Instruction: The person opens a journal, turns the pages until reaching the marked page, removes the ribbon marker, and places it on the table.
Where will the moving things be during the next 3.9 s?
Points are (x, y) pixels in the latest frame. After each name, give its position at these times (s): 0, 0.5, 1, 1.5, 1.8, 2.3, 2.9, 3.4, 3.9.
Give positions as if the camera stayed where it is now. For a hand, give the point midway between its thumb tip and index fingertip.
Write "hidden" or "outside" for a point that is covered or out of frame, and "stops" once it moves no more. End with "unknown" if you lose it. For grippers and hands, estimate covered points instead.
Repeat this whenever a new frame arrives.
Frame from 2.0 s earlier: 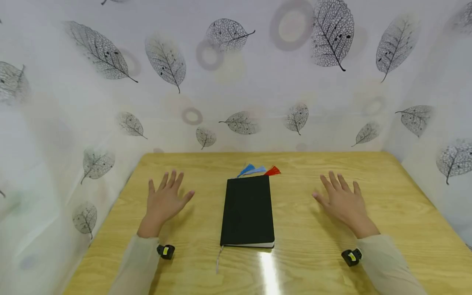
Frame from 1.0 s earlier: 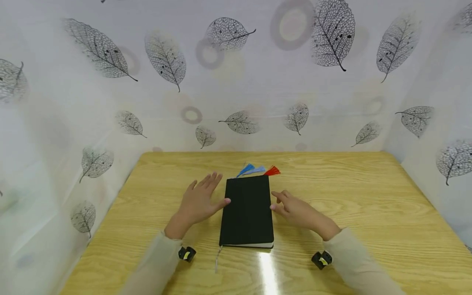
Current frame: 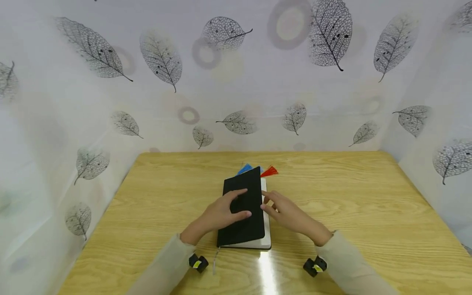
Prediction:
black journal: (245, 211) (243, 211) (243, 210) (234, 209) (226, 209) (220, 209) stops
left hand: (249, 202) (247, 192) (236, 190) (207, 189) (190, 192) (179, 201) (178, 206) (174, 206) (169, 205)
right hand: (260, 199) (243, 200) (256, 201) (260, 197) (258, 196) (247, 191) (226, 190) (209, 216) (205, 220)

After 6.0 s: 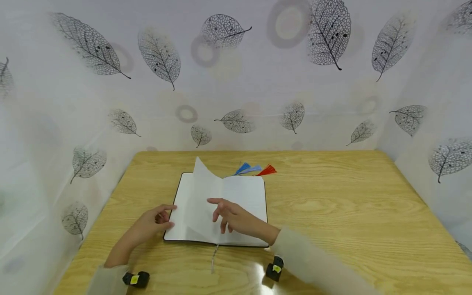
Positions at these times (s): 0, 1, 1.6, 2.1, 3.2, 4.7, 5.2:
left hand: (175, 216) (165, 207) (185, 214) (188, 217) (187, 218) (176, 223) (170, 223)
right hand: (210, 202) (205, 222) (205, 222) (215, 216) (259, 180) (224, 205) (215, 211)

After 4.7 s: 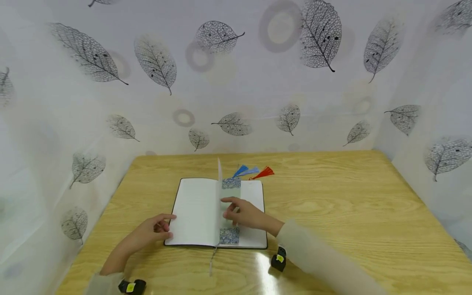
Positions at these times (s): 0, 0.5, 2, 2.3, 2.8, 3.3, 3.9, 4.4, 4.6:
patterned bookmark with blue tassel: (230, 211) (230, 211) (230, 211) (230, 211) (230, 211) (227, 212) (225, 212) (221, 212) (220, 211)
left hand: (174, 226) (169, 225) (189, 218) stops
right hand: (222, 207) (213, 213) (208, 218) (224, 198) (242, 199) (237, 201) (236, 202) (231, 203) (230, 203)

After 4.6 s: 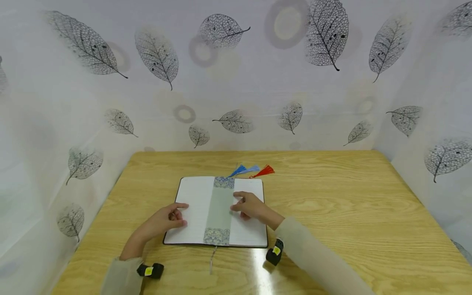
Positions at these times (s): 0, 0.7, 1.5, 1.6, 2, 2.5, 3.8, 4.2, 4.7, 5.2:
patterned bookmark with blue tassel: (221, 210) (220, 210) (219, 211) (219, 211) (219, 211) (218, 216) (274, 186) (287, 206) (288, 212) (293, 213)
right hand: (231, 201) (231, 190) (229, 187) (229, 187) (230, 188) (231, 189) (283, 160) (292, 176) (291, 183) (291, 184)

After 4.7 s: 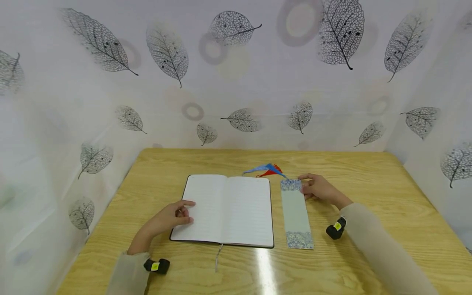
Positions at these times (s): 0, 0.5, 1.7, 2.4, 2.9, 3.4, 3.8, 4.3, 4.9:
right hand: (299, 183) (298, 184) (296, 190) (286, 181) (260, 182) (262, 182) (263, 181) (261, 184) (256, 195)

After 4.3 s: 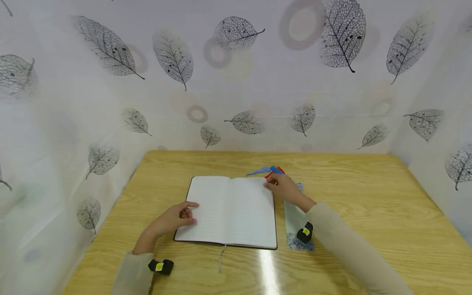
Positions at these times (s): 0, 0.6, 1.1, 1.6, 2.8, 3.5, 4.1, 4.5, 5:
left hand: (197, 214) (196, 214) (190, 210) (180, 205) (190, 210) (193, 214) stops
right hand: (264, 185) (259, 196) (232, 215) (221, 219) (218, 223) (257, 183) (261, 184) (263, 186) (258, 183)

